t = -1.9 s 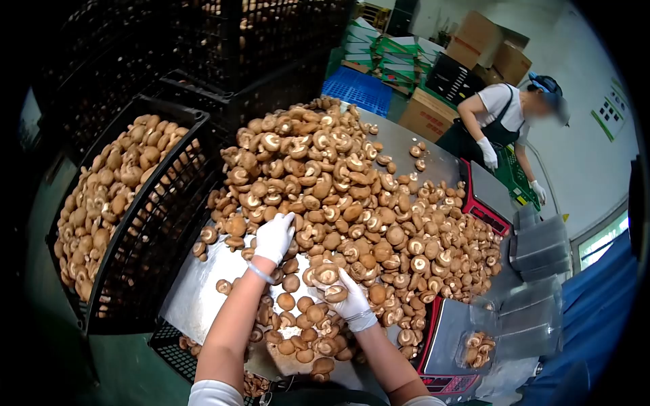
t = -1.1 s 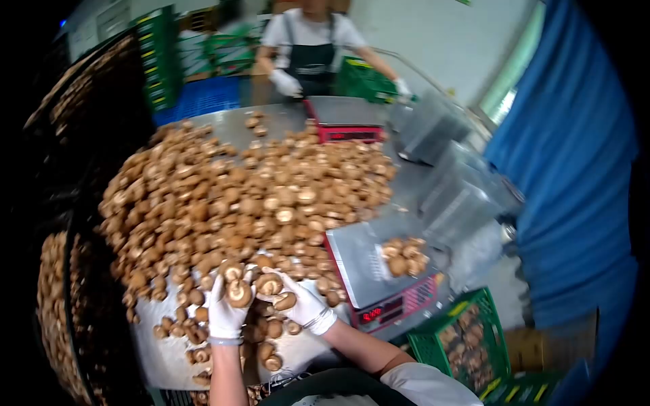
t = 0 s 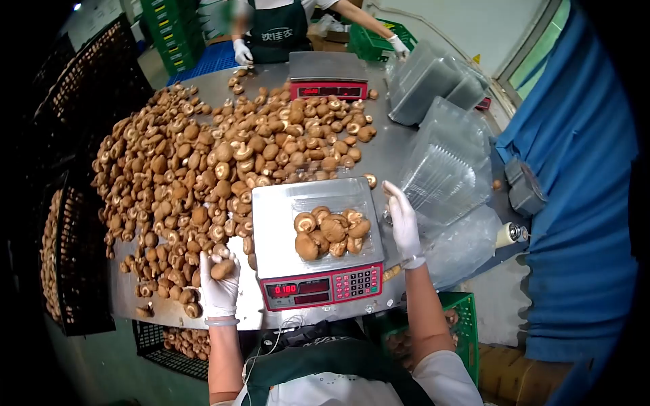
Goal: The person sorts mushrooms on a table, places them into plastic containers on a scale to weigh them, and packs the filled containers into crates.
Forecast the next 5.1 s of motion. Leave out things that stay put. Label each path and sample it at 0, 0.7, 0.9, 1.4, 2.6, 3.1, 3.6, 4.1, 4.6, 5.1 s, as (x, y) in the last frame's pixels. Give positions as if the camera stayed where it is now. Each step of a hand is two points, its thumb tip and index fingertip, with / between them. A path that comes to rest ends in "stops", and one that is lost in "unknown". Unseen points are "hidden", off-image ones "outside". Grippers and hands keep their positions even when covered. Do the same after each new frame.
clear plastic clamshell container: (333, 231) (331, 235) (335, 230) (469, 345) hidden hidden hidden hidden hidden hidden
clear plastic clamshell container: hidden hidden hidden hidden hidden (301, 225) (284, 243) stops
brown shiitake mushroom: (222, 269) (292, 285) (292, 284) (361, 291) (226, 326) (288, 268) (301, 231) stops
pair of shiitake mushrooms: hidden hidden hidden hidden hidden hidden hidden (230, 267) (228, 261) (300, 242)
left hand: (200, 254)/(214, 261) (292, 265)/(292, 261) (298, 267)/(294, 260) (380, 273)/(385, 277) (209, 324)/(215, 314) (298, 282)/(283, 245) (181, 280)/(168, 266) (159, 292)/(161, 280) (160, 295)/(157, 284) (132, 273)/(132, 264)
right hand: (389, 198)/(386, 184) (369, 243)/(365, 247) (370, 241)/(365, 243) (487, 360)/(485, 360) (464, 168)/(472, 176) (329, 262)/(332, 256) (253, 288)/(251, 279) (219, 269)/(218, 259) (206, 274)/(205, 253) (181, 248)/(174, 228)

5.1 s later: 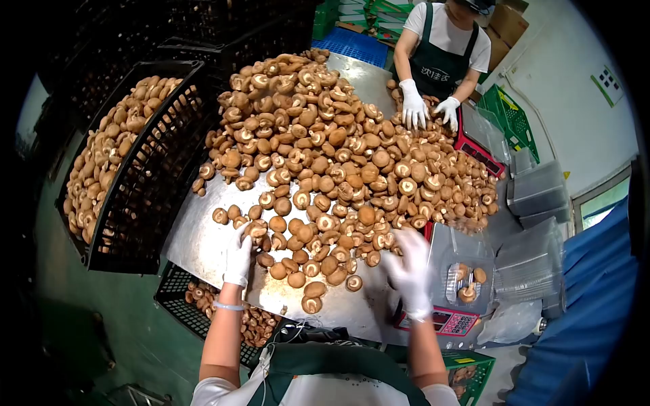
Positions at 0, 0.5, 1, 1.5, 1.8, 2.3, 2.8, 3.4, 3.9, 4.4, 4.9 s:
handful of shiitake mushrooms: hidden (240, 273) (281, 283) (249, 285) (258, 282) (271, 292) (307, 279) (339, 289) (482, 282) (478, 282) hidden
left hand: (250, 236)/(250, 224) (230, 268)/(239, 260) (277, 285)/(281, 273) (236, 277)/(248, 271) (244, 269)/(259, 268) (259, 272)/(274, 276) (285, 281)/(281, 255) (329, 306)/(330, 271) (289, 283)/(289, 267) (341, 304)/(342, 292) (358, 310)/(360, 300)
right hand: (390, 256)/(398, 235) (335, 263)/(337, 241) (288, 293)/(298, 287) (351, 265)/(351, 262) (314, 249)/(313, 237) (309, 297)/(312, 282) (324, 274)/(312, 264) (339, 287)/(337, 264) (475, 283)/(495, 270) (484, 298)/(488, 293) (470, 279)/(477, 271)

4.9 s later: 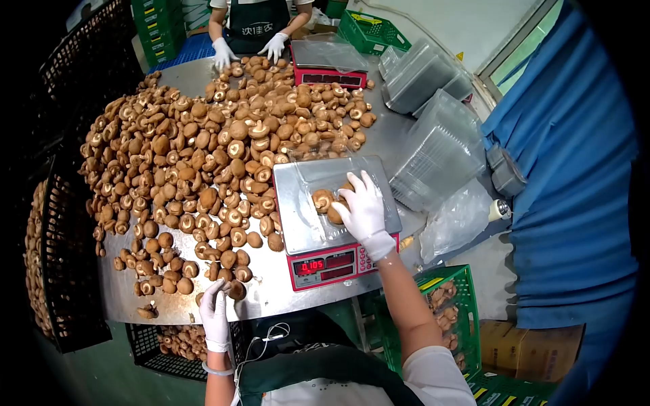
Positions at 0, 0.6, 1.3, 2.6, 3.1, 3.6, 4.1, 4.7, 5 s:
handful of small shiitake mushrooms: hidden hidden hidden hidden hidden hidden hidden (140, 290) (140, 304)
left hand: (221, 292)/(222, 281) (215, 286)/(217, 278) (228, 263)/(231, 253) (196, 279)/(200, 269) (171, 293)/(175, 284) (134, 306)/(137, 297) (137, 312)/(133, 305) (137, 292)/(139, 288) (134, 303)/(130, 296)
right hand: (335, 204)/(342, 192) (338, 191)/(341, 190) (341, 206)/(342, 192) (381, 226)/(379, 219) (325, 234)/(322, 226) (261, 273)/(261, 267) (186, 284)/(185, 280) (172, 262)/(164, 240) (166, 276)/(163, 258)

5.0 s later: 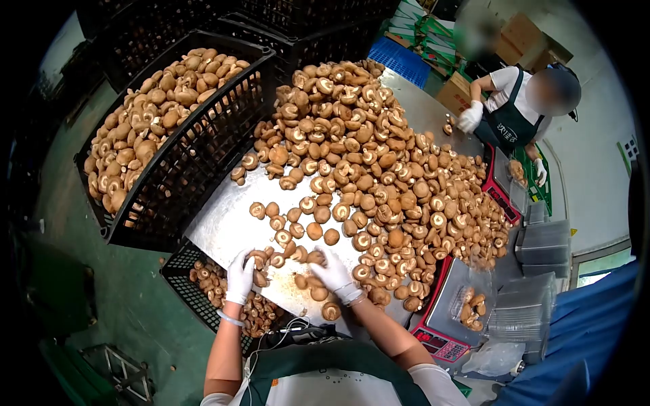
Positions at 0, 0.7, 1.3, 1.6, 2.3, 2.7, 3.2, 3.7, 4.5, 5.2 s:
handful of small shiitake mushrooms: (259, 266) (214, 250) hidden hidden hidden hidden hidden hidden hidden hidden
handful of shiitake mushrooms: hidden hidden hidden hidden hidden hidden (330, 193) (346, 198) (381, 287) (476, 311)
large shiitake mushroom: hidden hidden hidden hidden hidden hidden (286, 167) (311, 195) (366, 259) (478, 308)
left hand: (253, 260)/(252, 250) (233, 263)/(229, 251) (287, 157)/(289, 158) (318, 173)/(322, 175) (308, 262)/(301, 234) (290, 200)/(286, 187) (282, 173)/(281, 158) (293, 174)/(294, 154) (352, 253)/(369, 249) (474, 316)/(482, 300)
right hand: (310, 265)/(316, 247) (315, 259)/(316, 248) (361, 159)/(371, 138) (358, 166)/(363, 147) (339, 263)/(336, 246) (351, 187)/(350, 171) (329, 195)/(326, 179) (354, 184)/(347, 173) (408, 284)/(394, 270) (486, 323)/(494, 313)

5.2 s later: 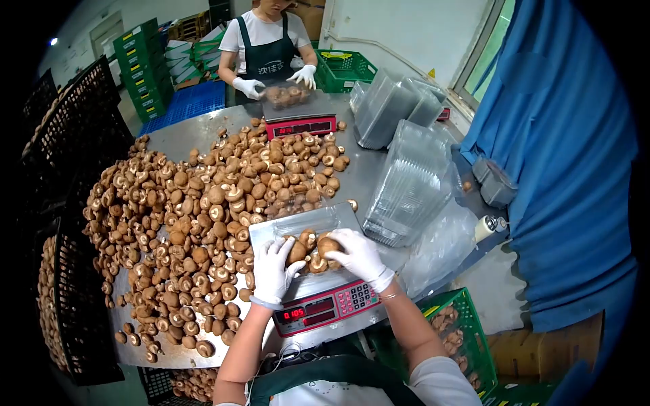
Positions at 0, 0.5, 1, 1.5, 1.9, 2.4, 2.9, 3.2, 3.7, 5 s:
clear plastic clamshell container: (313, 252) (313, 252) (313, 252) (313, 252) (313, 252) (313, 252) (303, 256) (304, 254) (420, 286) hidden
left hand: (301, 261)/(290, 240) (303, 264)/(304, 249) (298, 254)/(297, 252) (190, 342)/(192, 342) (195, 336)/(191, 326) (294, 283)/(281, 253) (267, 277)/(272, 267) (276, 281)/(275, 277) (354, 304)/(360, 285) (224, 355)/(224, 346)
right hand: (329, 253)/(331, 235) (324, 215)/(321, 203) (328, 214)/(323, 205) (296, 256)/(290, 222) (338, 199)/(342, 188) (310, 250)/(310, 228) (342, 219)/(337, 211) (339, 264)/(337, 269) (464, 304)/(458, 300) (414, 172)/(419, 177)

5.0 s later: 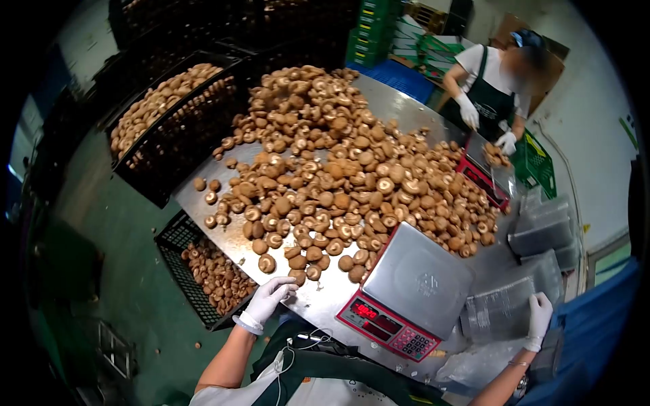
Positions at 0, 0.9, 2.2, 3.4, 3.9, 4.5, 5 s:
pair of shiitake mushrooms: hidden hidden hidden (266, 192) (439, 262) (419, 276) (419, 276)
left hand: (287, 287)/(294, 281) (229, 203)/(228, 193) (190, 187)/(196, 188) (219, 202)/(221, 198) (224, 216)/(225, 211) (234, 224)/(237, 207) (210, 220)/(221, 212)
right hand: (534, 297)/(533, 303) (342, 247)/(349, 233) (230, 215)/(230, 213) (268, 179)/(267, 178) (439, 258)/(448, 252) (289, 263)/(296, 256) (240, 240)/(243, 227)

